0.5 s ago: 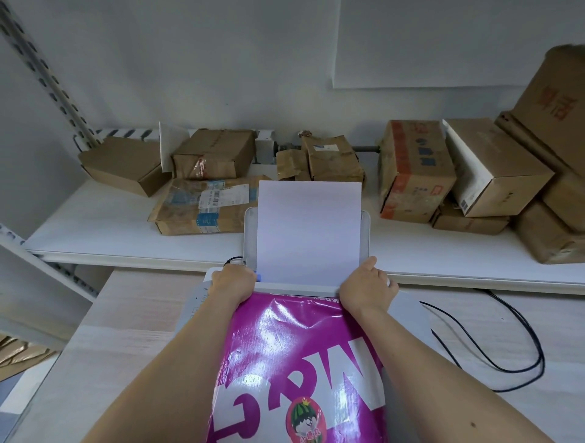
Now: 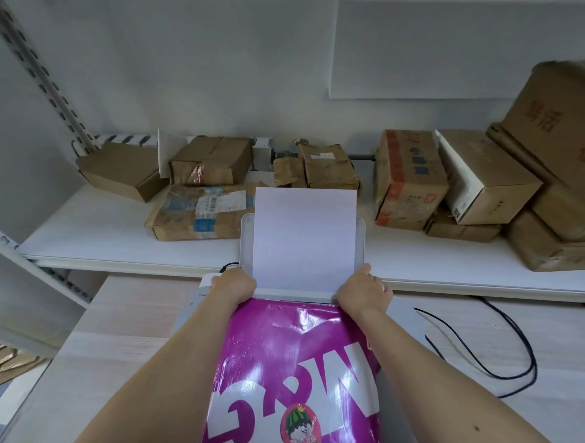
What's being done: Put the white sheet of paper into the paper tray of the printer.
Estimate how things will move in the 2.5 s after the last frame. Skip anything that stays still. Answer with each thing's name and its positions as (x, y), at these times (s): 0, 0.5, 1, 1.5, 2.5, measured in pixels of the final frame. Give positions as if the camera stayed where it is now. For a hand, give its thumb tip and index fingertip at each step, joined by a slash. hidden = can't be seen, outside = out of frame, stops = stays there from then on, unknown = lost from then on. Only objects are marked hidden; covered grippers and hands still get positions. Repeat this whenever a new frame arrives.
left hand: (242, 284)/(245, 292) (244, 282)/(250, 284) (253, 278)/(245, 268) (247, 355)/(233, 314) (188, 410)/(182, 357)
right hand: (353, 291)/(366, 272) (357, 284)/(363, 277) (357, 281)/(360, 275) (357, 348)/(360, 324) (385, 432)/(389, 391)

